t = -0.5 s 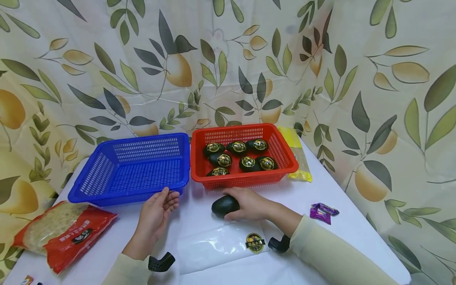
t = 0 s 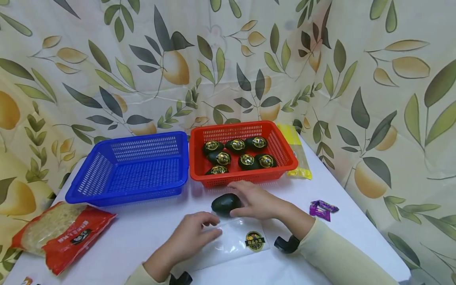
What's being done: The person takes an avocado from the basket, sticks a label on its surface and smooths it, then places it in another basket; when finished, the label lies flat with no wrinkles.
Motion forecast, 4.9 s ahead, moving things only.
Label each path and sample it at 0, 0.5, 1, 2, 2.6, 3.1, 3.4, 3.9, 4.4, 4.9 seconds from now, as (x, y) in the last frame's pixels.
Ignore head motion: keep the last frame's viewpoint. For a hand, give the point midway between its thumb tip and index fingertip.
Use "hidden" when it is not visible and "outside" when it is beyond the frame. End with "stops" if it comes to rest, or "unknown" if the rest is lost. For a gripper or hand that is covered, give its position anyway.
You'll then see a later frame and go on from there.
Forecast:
round black and gold label: (254, 241) (254, 241) (252, 238) (254, 227) (241, 215) (228, 199) (227, 200) (226, 201) stops
left hand: (228, 224) (247, 241) (246, 235) (240, 246) (243, 214) (230, 199) (231, 201) (226, 200) (229, 199) (232, 200)
right hand: (237, 200) (257, 236) (252, 244) (259, 223) (243, 208) (243, 200) (242, 202) (241, 201) (237, 199) (232, 201)

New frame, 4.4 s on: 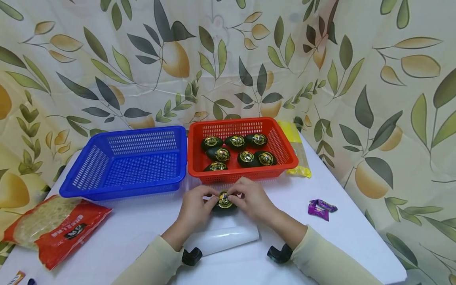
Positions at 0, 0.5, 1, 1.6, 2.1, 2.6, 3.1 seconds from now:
dark green avocado: (224, 203) (223, 205) (223, 204) (225, 204) (227, 204) (231, 196) (239, 136)
round black and gold label: (224, 199) (223, 201) (223, 200) (225, 199) (228, 200) (233, 192) (241, 131)
left hand: (227, 197) (231, 198) (231, 197) (232, 199) (228, 198) (213, 175) (213, 173)
right hand: (235, 197) (230, 199) (230, 199) (234, 201) (232, 202) (237, 196) (245, 138)

